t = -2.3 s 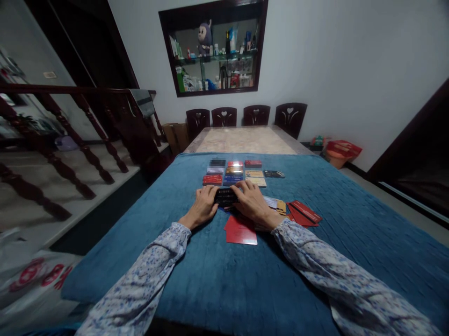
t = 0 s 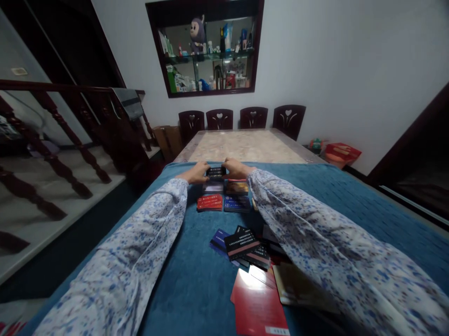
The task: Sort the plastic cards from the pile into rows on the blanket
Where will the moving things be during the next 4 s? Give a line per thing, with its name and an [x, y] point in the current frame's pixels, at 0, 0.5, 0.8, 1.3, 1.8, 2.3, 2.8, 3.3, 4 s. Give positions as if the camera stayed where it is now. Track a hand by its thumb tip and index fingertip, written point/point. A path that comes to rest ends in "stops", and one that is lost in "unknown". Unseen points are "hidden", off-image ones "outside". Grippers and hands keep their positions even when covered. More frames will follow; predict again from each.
left hand: [207, 179]/[211, 173] [207, 179]/[211, 175] [207, 180]/[212, 176] [207, 180]/[211, 174] [207, 181]/[210, 179] [205, 180]/[211, 176] [202, 178]/[208, 171] [212, 180]/[213, 184] [226, 196]/[228, 199]
right hand: [223, 178]/[223, 171] [223, 179]/[223, 174] [223, 179]/[222, 175] [224, 179]/[217, 173] [223, 180]/[218, 176] [225, 180]/[217, 174] [227, 176]/[217, 168] [224, 177]/[222, 179] [241, 193]/[239, 195]

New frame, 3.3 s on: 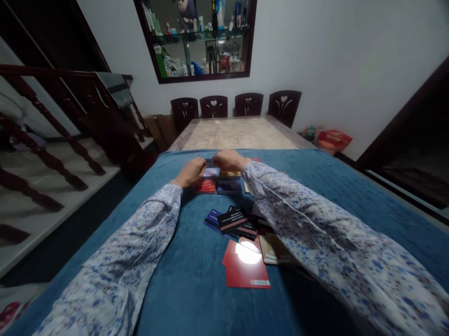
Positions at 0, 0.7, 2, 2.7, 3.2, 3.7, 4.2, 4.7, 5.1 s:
pale lavender card: hidden [264, 208] [268, 208] [273, 208] [272, 205] [273, 203] [274, 203] [275, 203] [277, 200]
left hand: [205, 167]/[206, 171] [219, 180]/[221, 183] [263, 220]/[264, 217] [268, 218]/[268, 215] [267, 210]/[266, 213] [265, 207]/[266, 210] [261, 207]/[264, 213] [262, 201]/[265, 207] [265, 198]/[269, 202]
right hand: [217, 164]/[215, 165] [233, 177]/[231, 179] [276, 223]/[276, 217] [282, 222]/[279, 217] [284, 213]/[281, 215] [286, 209]/[279, 210] [290, 211]/[286, 214] [293, 205]/[283, 204] [296, 200]/[287, 200]

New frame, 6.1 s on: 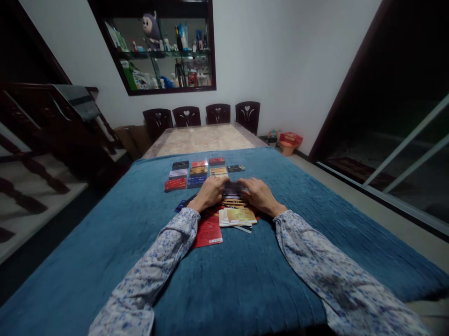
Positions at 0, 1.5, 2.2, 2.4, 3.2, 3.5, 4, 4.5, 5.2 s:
pale lavender card: [233, 188] [232, 186] [226, 186] [221, 186] [196, 179] [186, 178] [177, 173] stops
left hand: [221, 189]/[229, 183] [222, 194]/[226, 187] [217, 194]/[220, 187] [212, 193]/[216, 186] [188, 190]/[193, 182] [181, 187]/[184, 180] [170, 182]/[175, 176] stops
right hand: [244, 191]/[237, 183] [243, 194]/[238, 183] [238, 193]/[235, 187] [234, 193]/[231, 187] [210, 186]/[208, 182] [201, 182]/[199, 179] [191, 177]/[190, 174] stops

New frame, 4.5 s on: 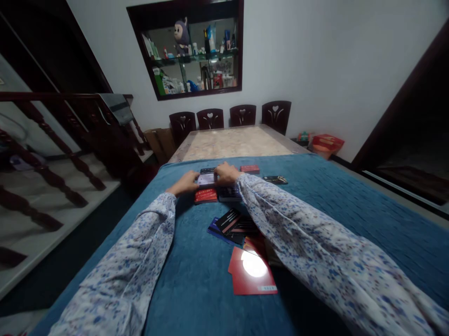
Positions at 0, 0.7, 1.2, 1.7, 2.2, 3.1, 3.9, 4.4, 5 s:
left hand: [196, 186]/[200, 182] [197, 187]/[201, 185] [198, 188]/[201, 187] [198, 188]/[201, 187] [195, 187]/[199, 184] [219, 190]/[219, 193] [256, 219]/[259, 225] [277, 240]/[274, 242] [284, 262]/[284, 251]
right hand: [217, 185]/[216, 180] [217, 187]/[215, 182] [217, 187]/[215, 182] [218, 187]/[216, 182] [219, 183]/[218, 180] [237, 183]/[236, 185] [273, 205]/[271, 206] [298, 223]/[297, 226] [308, 267]/[302, 246]

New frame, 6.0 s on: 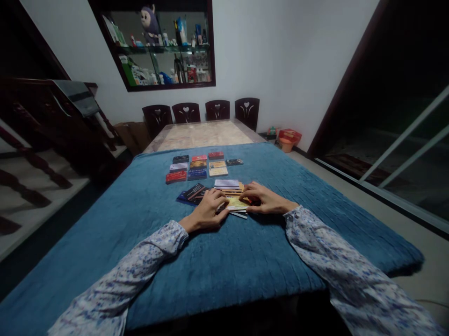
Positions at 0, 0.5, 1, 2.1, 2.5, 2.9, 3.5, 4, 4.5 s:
black and gold card: [236, 202] [233, 196] [231, 192] [227, 188] [227, 188] [228, 187] [230, 187] [233, 183] [234, 168]
left hand: [229, 209]/[229, 208] [225, 199]/[227, 201] [219, 196]/[223, 200] [215, 194]/[219, 185] [215, 193]/[218, 184] [216, 195]/[220, 182] [219, 196]/[223, 182] [223, 192]/[227, 182] [226, 179]/[227, 172]
right hand: [245, 209]/[239, 202] [242, 198]/[242, 200] [243, 192]/[238, 193] [241, 189]/[235, 184] [240, 193]/[232, 178] [239, 193]/[234, 179] [240, 193]/[235, 180] [243, 189]/[240, 180] [245, 176]/[243, 171]

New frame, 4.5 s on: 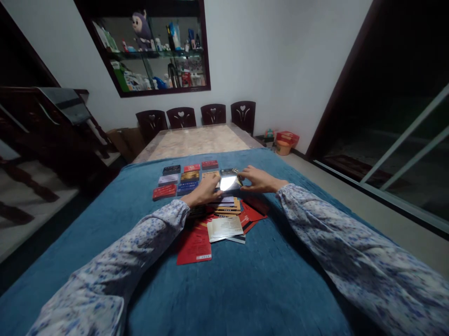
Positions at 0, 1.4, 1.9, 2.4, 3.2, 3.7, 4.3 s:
black and gold card: [229, 181] [230, 171] stops
left hand: [221, 192]/[222, 185] [221, 178]/[222, 175] [221, 178]/[222, 174] [222, 177]/[226, 174] [226, 178]/[229, 176] [234, 188]/[239, 186] [243, 203]/[251, 201]
right hand: [241, 189]/[239, 183] [238, 176]/[235, 173] [239, 175]/[232, 172] [238, 175]/[233, 172] [245, 173]/[241, 174] [249, 181]/[246, 183] [258, 201]/[257, 200]

